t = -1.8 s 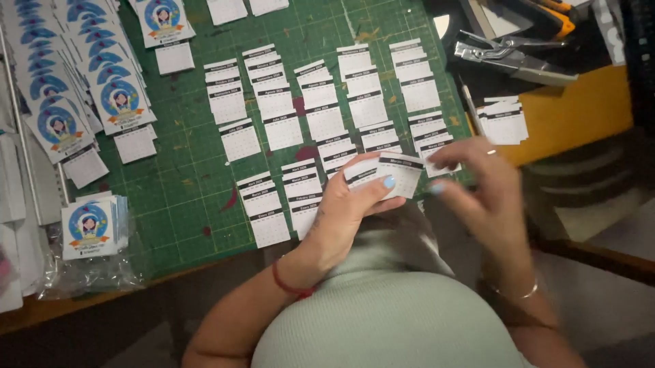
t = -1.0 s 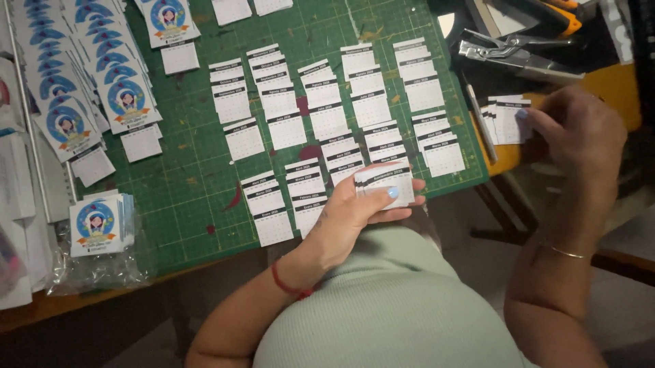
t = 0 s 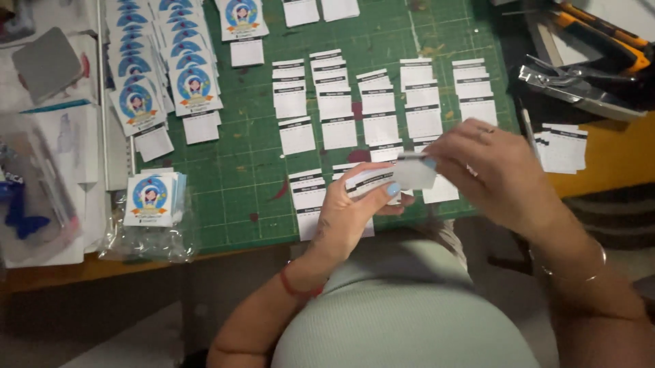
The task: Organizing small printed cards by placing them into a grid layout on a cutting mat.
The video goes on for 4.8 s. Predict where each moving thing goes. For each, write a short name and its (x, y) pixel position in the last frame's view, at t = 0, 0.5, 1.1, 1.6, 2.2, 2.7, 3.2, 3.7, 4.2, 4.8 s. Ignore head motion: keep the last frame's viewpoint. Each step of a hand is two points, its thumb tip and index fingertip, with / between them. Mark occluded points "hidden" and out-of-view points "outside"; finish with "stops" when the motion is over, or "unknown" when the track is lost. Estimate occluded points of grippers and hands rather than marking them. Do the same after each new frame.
stack of small calendar cards: (370, 184) (345, 177) (371, 121) (368, 124) (367, 123) (355, 72) (375, 57) (370, 54) (337, 32) (354, 47)
small white calendar card: (413, 172) (383, 32) (368, 45) (368, 49) (367, 51) (372, 44) stops
small white calendar card: hidden hidden hidden hidden hidden hidden (405, 32) (424, 12) (430, 18) (415, 39)
small white calendar card: hidden hidden hidden hidden hidden hidden hidden (377, 49) (343, 26) (362, 44)
left hand: (396, 187)/(395, 167) (359, 182)/(373, 167) (353, 122)/(354, 133) (349, 120)/(352, 133) (350, 123)/(353, 136) (367, 83)/(373, 67) (394, 50)/(384, 48) (383, 55)/(371, 39) (347, 28)/(343, 18) (366, 47)/(359, 34)
right hand: (432, 161)/(431, 155) (406, 20)/(397, 15) (376, 33)/(369, 26) (372, 42)/(371, 35) (372, 46)/(365, 32) (388, 15)/(377, 6) (414, 36)/(412, 39) (438, 16)/(429, 12) (445, 17)/(434, 9) (421, 35)/(413, 26)

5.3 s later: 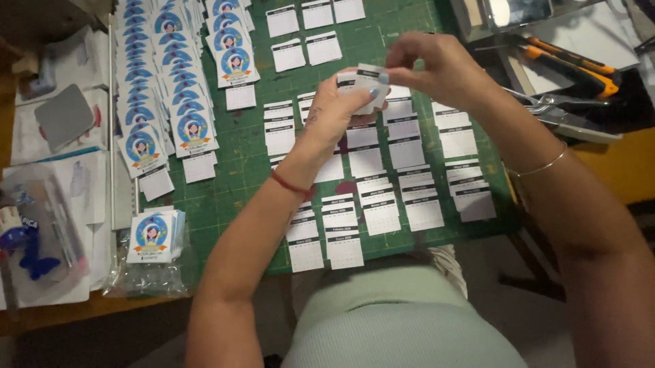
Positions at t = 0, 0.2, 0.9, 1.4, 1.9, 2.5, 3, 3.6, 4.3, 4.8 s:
stack of small calendar cards: (356, 90) (373, 89) (360, 100) (367, 102) (363, 97) (409, 110) (428, 106) (429, 105) (423, 93) (380, 51)
small white calendar card: (372, 84) (399, 71) (441, 73) hidden hidden (446, 72) (446, 72) (446, 72) hidden hidden
small white calendar card: hidden hidden hidden hidden (376, 97) (437, 31) (440, 48) (440, 53) (439, 61) (446, 75)
left hand: (375, 91)/(370, 71) (394, 85)/(386, 70) (370, 99)/(368, 91) (381, 101)/(382, 88) (380, 100)/(379, 79) (405, 116)/(426, 105) (430, 110)/(446, 109) (432, 112)/(447, 109) (428, 102)/(438, 89) (396, 51)/(397, 31)
right hand: (388, 75)/(389, 70) (420, 63)/(415, 58) (457, 57)/(452, 51) (423, 65)/(419, 61) (390, 84)/(391, 82) (455, 10)/(448, 9) (460, 35)/(443, 25) (463, 31)/(446, 38) (446, 40)/(435, 39) (404, 42)/(409, 35)

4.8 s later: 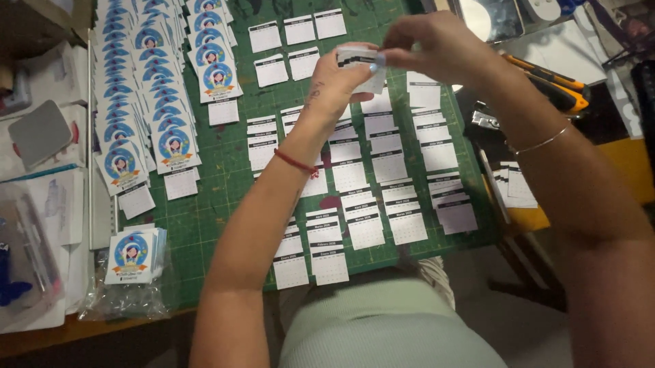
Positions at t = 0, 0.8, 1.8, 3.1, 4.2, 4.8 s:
stack of small calendar cards: (359, 70) (350, 82) (351, 80) (366, 119) (310, 97) (294, 97)
small white calendar card: (424, 92) (419, 89) (408, 89) stops
small white calendar card: hidden hidden (371, 77) (372, 91) (362, 103) (362, 103)
small white calendar card: hidden hidden hidden hidden (327, 97) (329, 60)
left hand: (374, 70)/(375, 50) (357, 82)/(362, 64) (363, 82)/(358, 63) (364, 129)/(370, 108) (325, 99)/(323, 79) (304, 95)/(298, 84)
right hand: (382, 61)/(387, 54) (418, 121)/(424, 93) (386, 62)/(383, 58) (383, 68)/(372, 67) (337, 86)/(340, 79) (346, 48)/(344, 47)

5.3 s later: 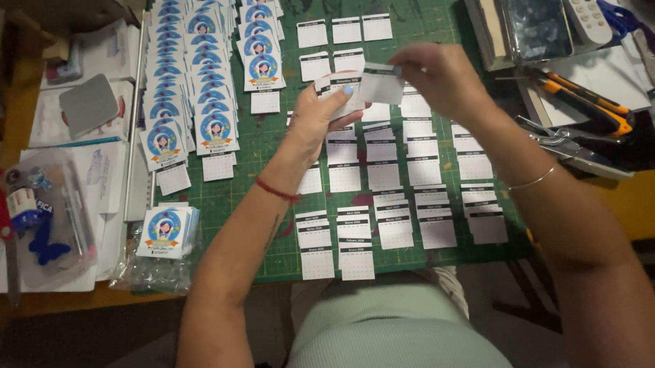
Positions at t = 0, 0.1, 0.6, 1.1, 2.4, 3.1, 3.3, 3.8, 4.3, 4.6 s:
stack of small calendar cards: (340, 93) (339, 95) (339, 92) (359, 115) (370, 135) (306, 83) (298, 91) (290, 97) (323, 138) (323, 139)
small white calendar card: (382, 84) (377, 89) (374, 90) (391, 61) (374, 99) (370, 110) stops
small white calendar card: hidden hidden hidden hidden hidden (330, 85) (322, 91) (327, 84) (340, 84) (336, 102)
left hand: (348, 88)/(334, 83) (354, 90)/(349, 83) (354, 95)/(318, 82) (353, 128)/(364, 109) (365, 137)/(381, 123) (316, 85)/(316, 66) (308, 88)/(308, 76) (300, 97)/(298, 85) (314, 144)/(340, 139) (316, 145)/(340, 139)
right hand: (403, 68)/(390, 63) (396, 71)/(382, 68) (396, 72)/(389, 69) (412, 52)/(403, 41) (380, 78)/(372, 79) (344, 77)/(342, 70) (340, 79)/(332, 75) (345, 69)/(337, 67) (355, 66)/(350, 69) (342, 86)/(336, 84)

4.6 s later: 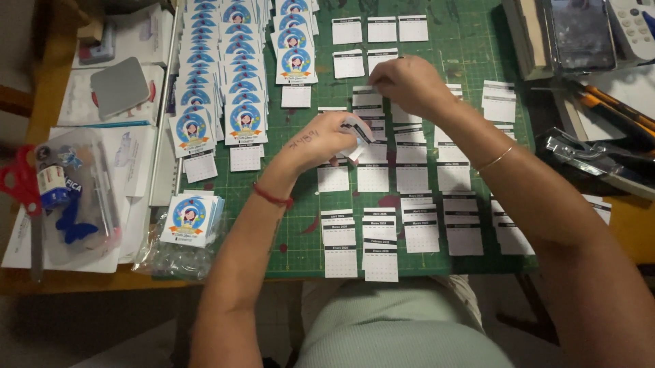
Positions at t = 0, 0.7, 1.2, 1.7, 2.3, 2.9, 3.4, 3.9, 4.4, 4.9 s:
stack of small calendar cards: (357, 136) (335, 108) (312, 95) (319, 130) (320, 138) (308, 123) (310, 118) (316, 121) (399, 169) (445, 204)
small white calendar card: hidden hidden (329, 91) (337, 82) (331, 105) stops
small white calendar card: hidden hidden hidden hidden hidden hidden (322, 117) (335, 112) (485, 150) (596, 223)
small white calendar card: hidden hidden hidden hidden hidden hidden hidden hidden (421, 163) (468, 206)
left hand: (350, 141)/(373, 137) (345, 110)/(344, 97) (329, 89)/(321, 75) (318, 137)/(333, 136) (316, 146)/(331, 147) (325, 124)/(330, 116) (333, 120)/(334, 109) (331, 118)/(330, 104) (412, 171)/(410, 156) (463, 212)/(449, 187)
right hand: (375, 84)/(368, 82) (362, 71)/(360, 69) (337, 80)/(336, 75) (351, 67)/(342, 70) (340, 88)/(333, 89) (342, 80)/(335, 83) (326, 108)/(332, 102) (345, 107)/(344, 97) (501, 143)/(489, 140) (628, 234)/(583, 216)

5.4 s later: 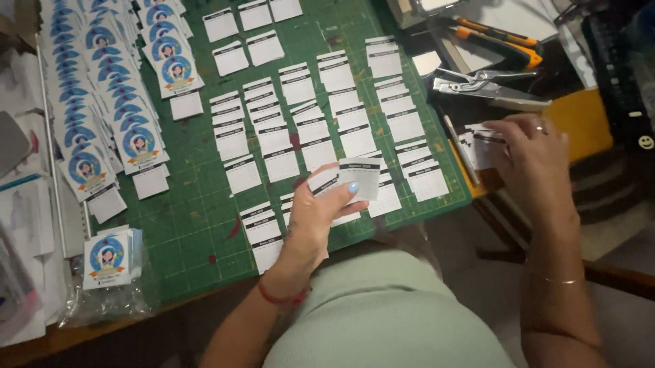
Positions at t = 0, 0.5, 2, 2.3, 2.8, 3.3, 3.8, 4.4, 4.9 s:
stack of small calendar cards: (333, 182) (338, 191) (329, 164) (307, 155) (197, 152) (240, 157) (254, 194) (342, 192) (392, 197)
small white calendar card: (488, 145) (465, 151) (465, 151) (465, 151) (465, 151) (465, 151) hidden hidden hidden
small white calendar card: (359, 179) (371, 188) (356, 82) (352, 81) (326, 91) (265, 154) (411, 137) (483, 148) (478, 148)
left hand: (354, 187)/(341, 166) (361, 196)/(356, 173) (326, 169)/(347, 164) (305, 158)/(324, 144) (205, 150)/(209, 131) (254, 160)/(249, 140) (267, 194)/(262, 175) (349, 196)/(350, 175) (402, 202)/(405, 182)
right hand: (497, 147)/(489, 125) (371, 186)/(382, 170) (370, 65)/(354, 57) (367, 64)/(351, 56) (341, 79)/(328, 72) (279, 142)/(269, 139) (429, 128)/(418, 117) (488, 138)/(495, 120) (428, 197)/(430, 178)

